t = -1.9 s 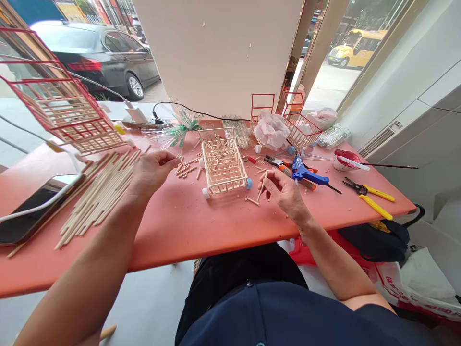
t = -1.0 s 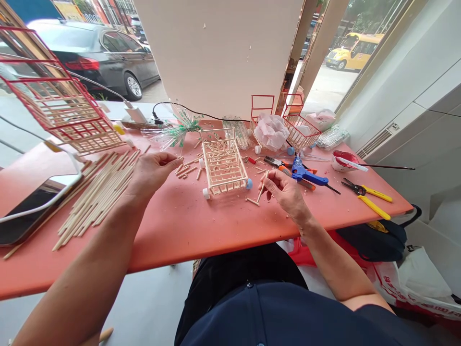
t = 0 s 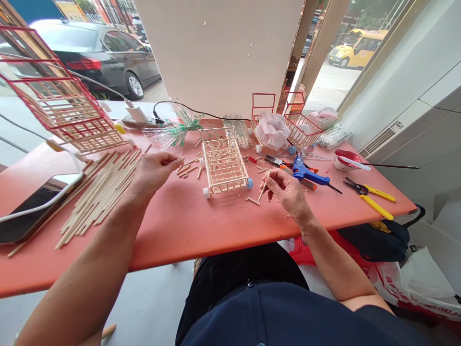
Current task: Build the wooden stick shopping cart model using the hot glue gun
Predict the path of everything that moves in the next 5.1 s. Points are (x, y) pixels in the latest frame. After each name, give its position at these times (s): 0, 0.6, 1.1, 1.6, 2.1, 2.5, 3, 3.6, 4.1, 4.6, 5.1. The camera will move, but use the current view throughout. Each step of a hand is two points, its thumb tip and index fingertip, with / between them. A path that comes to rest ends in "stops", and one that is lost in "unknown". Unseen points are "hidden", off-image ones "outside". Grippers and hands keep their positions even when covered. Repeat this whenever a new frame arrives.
longer wooden stick: (263, 187) (265, 187) (249, 201) (261, 193) (264, 197) (252, 241) (229, 244) (219, 213) (220, 211) (227, 216) (223, 218)
short wooden stick: hidden (177, 150) (239, 206) (247, 210) (254, 213) (254, 213) (254, 213) (254, 213) (254, 213) (254, 213) (247, 214)
left hand: (182, 163)/(180, 166) (179, 153)/(178, 156) (247, 207)/(243, 210) (252, 208)/(257, 215) (243, 212)/(246, 209) (245, 231)/(241, 236) (231, 228)/(227, 232) (224, 212)/(225, 218) (225, 212)/(225, 215) (232, 219)/(233, 221) (243, 217)/(239, 210)
right hand: (263, 176)/(264, 183) (261, 180)/(262, 186) (250, 203)/(246, 207) (261, 194)/(259, 198) (262, 198)/(266, 198) (250, 215)/(254, 218) (255, 196)/(259, 197) (248, 204)/(254, 204) (249, 206)/(254, 207) (250, 208)/(255, 211) (247, 213)/(249, 216)

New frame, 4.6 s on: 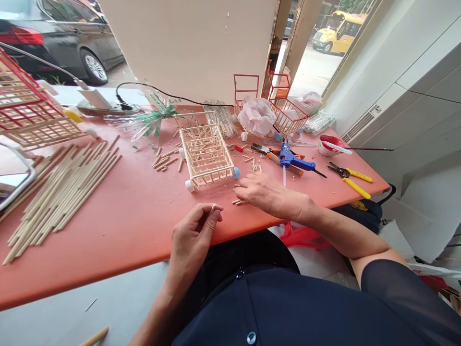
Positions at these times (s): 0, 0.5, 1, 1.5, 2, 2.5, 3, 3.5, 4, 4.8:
blue hot glue gun: (290, 159) (290, 159) (290, 159) (291, 154) (295, 173) (274, 186) stops
longer wooden stick: (215, 208) (209, 209) (206, 206) (205, 211) (204, 210) stops
short wooden stick: (241, 203) (235, 203) (221, 200) (225, 199) (226, 198) (231, 194) stops
left hand: (219, 210)/(221, 212) (230, 207)/(227, 200) (225, 200)/(223, 203) (229, 200)/(228, 202) (226, 200)/(229, 202) (227, 195)/(235, 195) (228, 195)/(235, 196) stops
right hand: (239, 197)/(244, 200) (235, 203)/(238, 205) (290, 167)/(288, 156) (296, 163)/(295, 155) (290, 187)/(283, 190) (271, 199)/(270, 202) (270, 199)/(276, 203) (271, 200)/(279, 205) stops

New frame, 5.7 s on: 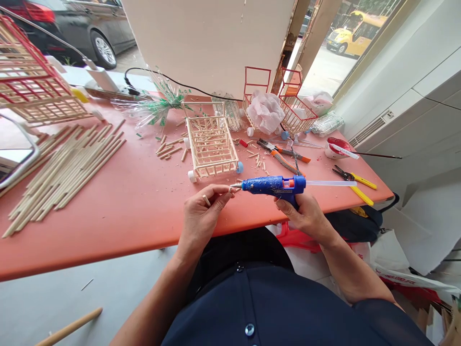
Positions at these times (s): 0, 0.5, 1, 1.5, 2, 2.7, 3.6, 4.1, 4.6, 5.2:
blue hot glue gun: (277, 186) (273, 188) (270, 190) (270, 192) (300, 156) (294, 158) (299, 160) stops
longer wooden stick: (206, 200) (203, 203) (200, 202) (197, 202) (198, 206) (200, 205) (215, 196) (214, 188) (224, 187) (227, 188)
left hand: (233, 192)/(234, 190) (235, 193)/(234, 193) (234, 192)/(232, 192) (231, 190)/(230, 191) (231, 193)/(227, 194) (233, 196)/(231, 198) (238, 192)/(234, 185) (225, 188)/(224, 187) (235, 187)/(231, 192) (234, 188)/(234, 193)
right hand: (271, 199)/(278, 205) (268, 199)/(273, 206) (265, 201)/(270, 211) (264, 203)/(268, 209) (302, 168)/(301, 152) (303, 165)/(297, 152) (238, 193)/(245, 189) (244, 182)/(247, 183) (240, 183)/(242, 185) (238, 183)/(240, 185)

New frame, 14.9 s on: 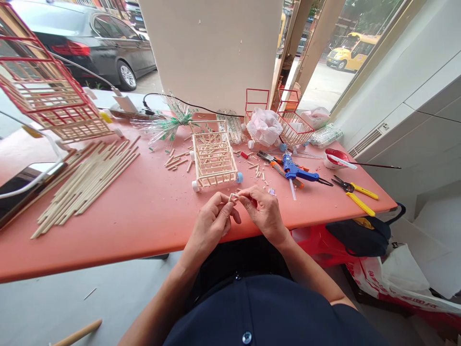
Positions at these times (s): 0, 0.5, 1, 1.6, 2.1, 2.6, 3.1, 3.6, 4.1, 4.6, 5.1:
longer wooden stick: (230, 199) (231, 199) (232, 200) (232, 199) (232, 199) (232, 199) (232, 199) (231, 197) (226, 177) (226, 181) (225, 182)
short wooden stick: (236, 195) (236, 196) (237, 196) (237, 196) (237, 196) (237, 197) (237, 196) (236, 194) (231, 175) (231, 179) (230, 180)
left hand: (241, 199)/(232, 208) (242, 199)/(232, 209) (242, 200)/(235, 210) (242, 202)/(238, 207) (241, 202)/(238, 209) (241, 202)/(238, 209) (241, 202)/(238, 209) (241, 198)/(237, 205) (235, 180)/(233, 186) (234, 184)/(234, 190) (235, 185)/(232, 191)
right hand: (237, 197)/(234, 198) (237, 197)/(234, 200) (238, 197)/(235, 200) (239, 197)/(236, 200) (239, 197)/(236, 200) (239, 197)/(236, 200) (239, 197)/(236, 199) (237, 194)/(235, 197) (231, 172)/(230, 178) (231, 179)/(230, 183) (230, 182)/(230, 185)

